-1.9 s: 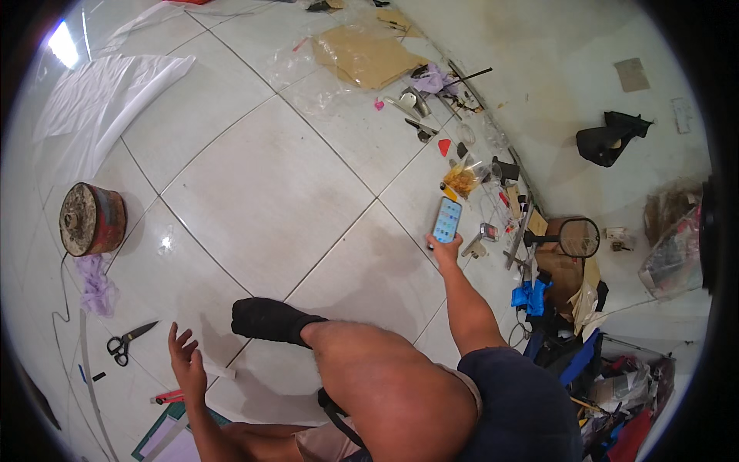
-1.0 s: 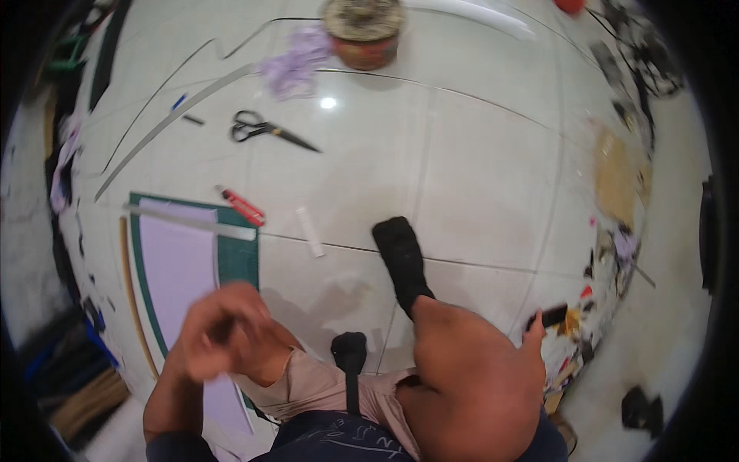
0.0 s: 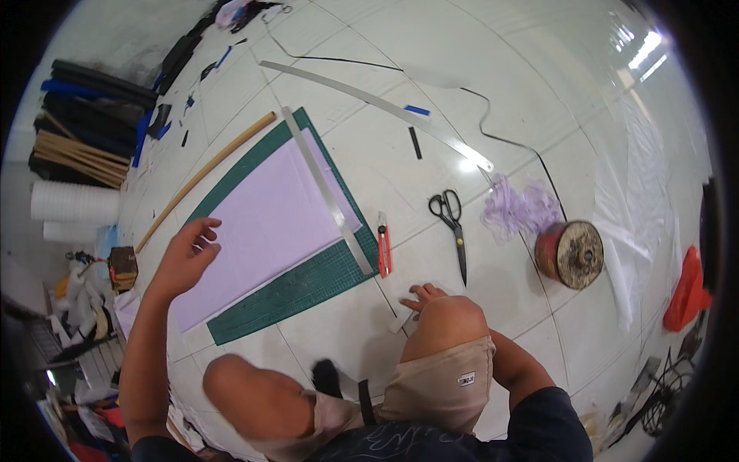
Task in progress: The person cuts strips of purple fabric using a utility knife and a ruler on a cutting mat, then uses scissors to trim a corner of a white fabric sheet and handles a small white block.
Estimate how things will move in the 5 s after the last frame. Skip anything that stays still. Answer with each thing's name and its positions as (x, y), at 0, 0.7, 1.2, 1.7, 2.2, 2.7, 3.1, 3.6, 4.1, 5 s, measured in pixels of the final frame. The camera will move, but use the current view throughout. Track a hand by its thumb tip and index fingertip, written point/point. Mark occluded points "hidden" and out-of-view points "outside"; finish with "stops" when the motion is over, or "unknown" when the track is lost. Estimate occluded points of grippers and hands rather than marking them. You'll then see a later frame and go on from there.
small flat white block: (401, 320) (388, 173) (373, 195) (338, 203) (358, 239) (358, 232) (323, 143) (323, 126) (327, 129) (327, 131)
shorter steel ruler: (326, 191) (326, 191) (326, 191) (324, 171) (330, 172) (327, 172) (324, 174) (321, 169) stops
left hand: (217, 251)/(218, 227) (308, 196)/(304, 171) (317, 177)/(308, 147) (320, 174)/(311, 143) (322, 174)/(312, 143) (322, 177)/(310, 145) stops
right hand: (417, 318)/(405, 301) (410, 173)/(409, 165) (400, 196)/(396, 192) (364, 195)/(357, 197) (362, 257)/(376, 243) (365, 250)/(378, 233) (337, 151)/(350, 138) (332, 123)/(351, 112) (336, 125)/(351, 118) (338, 127)/(352, 118)

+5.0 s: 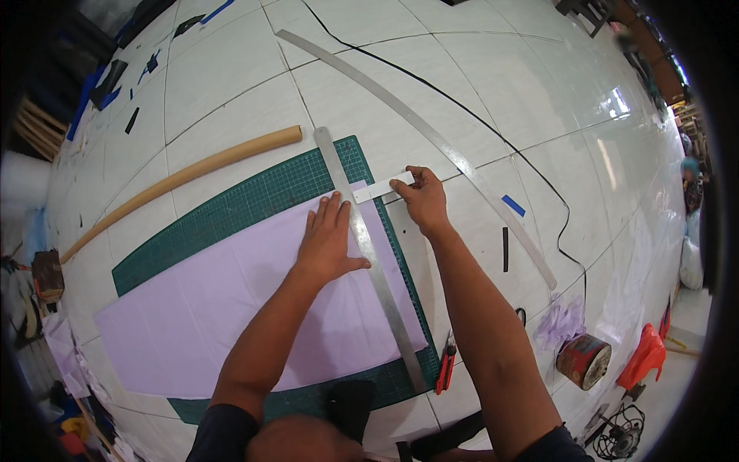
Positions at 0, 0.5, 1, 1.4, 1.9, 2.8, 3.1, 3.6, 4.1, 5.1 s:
small flat white block: (383, 187) (448, 325) (441, 336) (441, 337) (440, 336) (485, 311) stops
shorter steel ruler: (369, 253) (381, 275) (384, 287) (386, 288) (387, 291) (378, 280) stops
red utility knife: (446, 364) (446, 364) (446, 364) (446, 364) (446, 364) (466, 327) (404, 245) (363, 202) (362, 206) (432, 372)
left hand: (364, 264)/(344, 202) (362, 263)/(342, 195) (361, 260)/(340, 190) (361, 259)/(340, 189) (361, 260)/(339, 190) (370, 281)/(345, 209) (375, 284)/(352, 212) (374, 287)/(356, 215) (376, 286)/(357, 213) (370, 283)/(348, 210)
right hand: (394, 182)/(410, 170) (462, 315)/(464, 303) (448, 324)/(456, 311) (448, 324)/(456, 311) (448, 324)/(455, 311) (454, 325)/(461, 318) (401, 258)/(409, 247) (356, 214)/(374, 215) (355, 221)/(371, 216) (436, 388)/(443, 380)

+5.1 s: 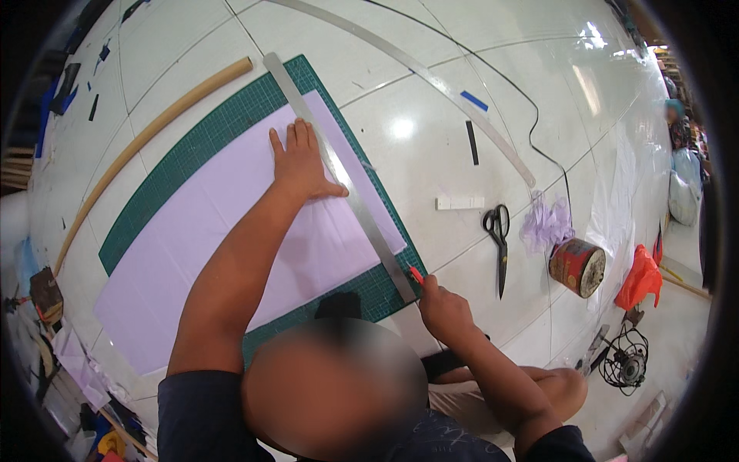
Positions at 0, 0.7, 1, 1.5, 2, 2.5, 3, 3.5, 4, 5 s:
red utility knife: (417, 277) (336, 151) (337, 151) (393, 253) (403, 252) (339, 155) (340, 157) (411, 279) (360, 169) (352, 176)
left hand: (338, 192)/(305, 125) (335, 183)/(313, 115) stops
right hand: (425, 297)/(431, 288) (344, 175)/(351, 169) (344, 172)/(350, 166) (403, 272)/(404, 262) (411, 276)/(418, 268) (346, 177)/(353, 172) (349, 179)/(354, 174) (422, 299)/(424, 293) (365, 192)/(374, 188) (364, 200)/(368, 195)

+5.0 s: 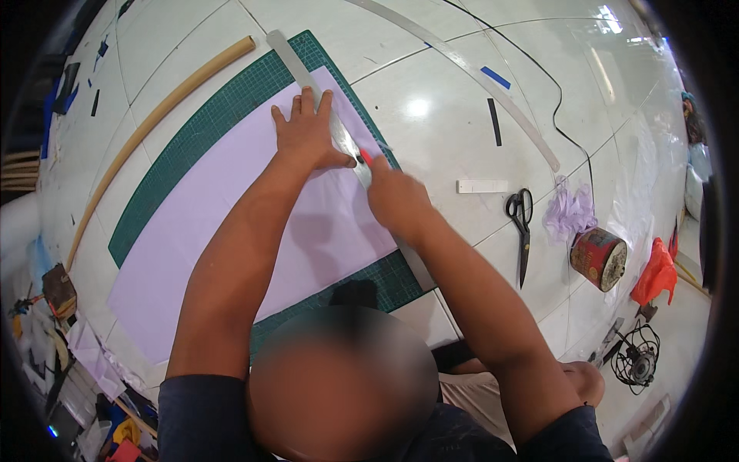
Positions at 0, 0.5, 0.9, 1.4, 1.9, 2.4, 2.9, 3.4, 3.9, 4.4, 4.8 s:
red utility knife: (366, 157) (434, 268) (423, 207) (463, 191) (516, 189) (504, 198) (373, 143) (324, 93) (329, 104) (390, 142) (414, 245)
bunch of purple fabric strips: hidden hidden (380, 154) (396, 151) stops
right hand: (380, 182)/(384, 177) (437, 281)/(447, 277) (402, 224)/(424, 222) (434, 199)/(446, 193) (498, 195)/(508, 186) (482, 195)/(498, 201) (373, 165)/(382, 156) (327, 114)/(338, 111) (342, 130)/(347, 122) (394, 174)/(405, 168) (397, 264)/(424, 251)

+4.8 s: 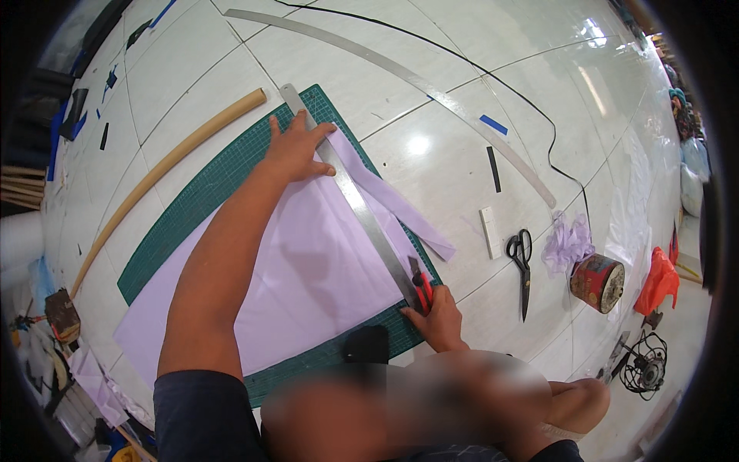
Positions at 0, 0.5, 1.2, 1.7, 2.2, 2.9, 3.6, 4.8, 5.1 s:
red utility knife: (421, 289) (424, 294) (425, 288) (379, 192) (337, 152) (377, 211) (339, 153) stops
left hand: (328, 173)/(332, 129) (329, 172)/(332, 128) (340, 188)/(307, 131) (346, 197)/(309, 135) (328, 179)/(312, 135) (351, 199)/(312, 136) (333, 187)/(312, 135) unknown
right hand: (406, 308)/(431, 295) (413, 311)/(432, 300) (413, 309)/(433, 298) (383, 218)/(391, 206) (340, 174)/(352, 168) (385, 231)/(393, 224) (343, 176)/(353, 171) stops

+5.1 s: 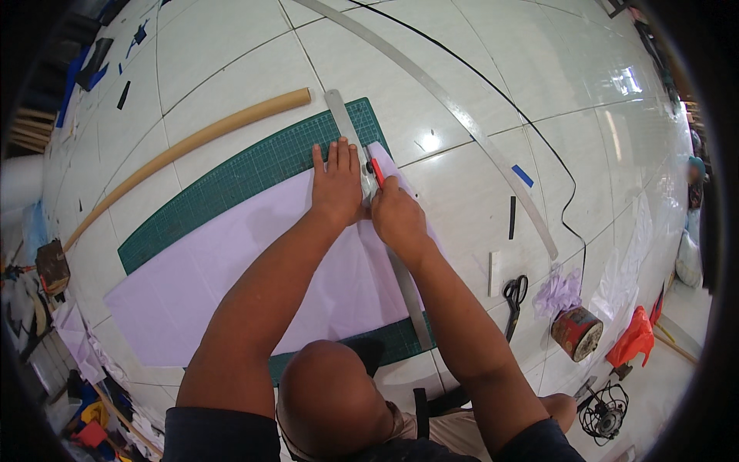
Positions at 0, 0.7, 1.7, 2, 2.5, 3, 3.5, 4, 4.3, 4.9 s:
red utility knife: (376, 172) (397, 237) (457, 325) (473, 321) (465, 336) (465, 344) (474, 230) (530, 254) (535, 268) (535, 275)
bunch of purple fabric strips: (390, 172) (390, 172) (390, 172) (417, 219) (445, 194) (455, 191) (513, 200) (550, 210) (549, 221) (564, 231)
left hand: (367, 208)/(350, 145) (375, 215)/(349, 144) (370, 207)/(347, 141) (378, 155)/(360, 130) (445, 118)/(429, 103) (465, 112)/(450, 106) (565, 167)/(549, 163) (608, 168)/(590, 163) (609, 178)/(592, 172) (624, 206)/(608, 194)
right hand: (376, 196)/(389, 192) (405, 257)/(411, 254) (453, 340)/(460, 338) (463, 333)/(464, 332) (457, 347)/(458, 348) (451, 352)/(456, 352) (447, 240)/(468, 232) (511, 247)/(515, 241) (521, 261)/(522, 253) (519, 270)/(523, 258)

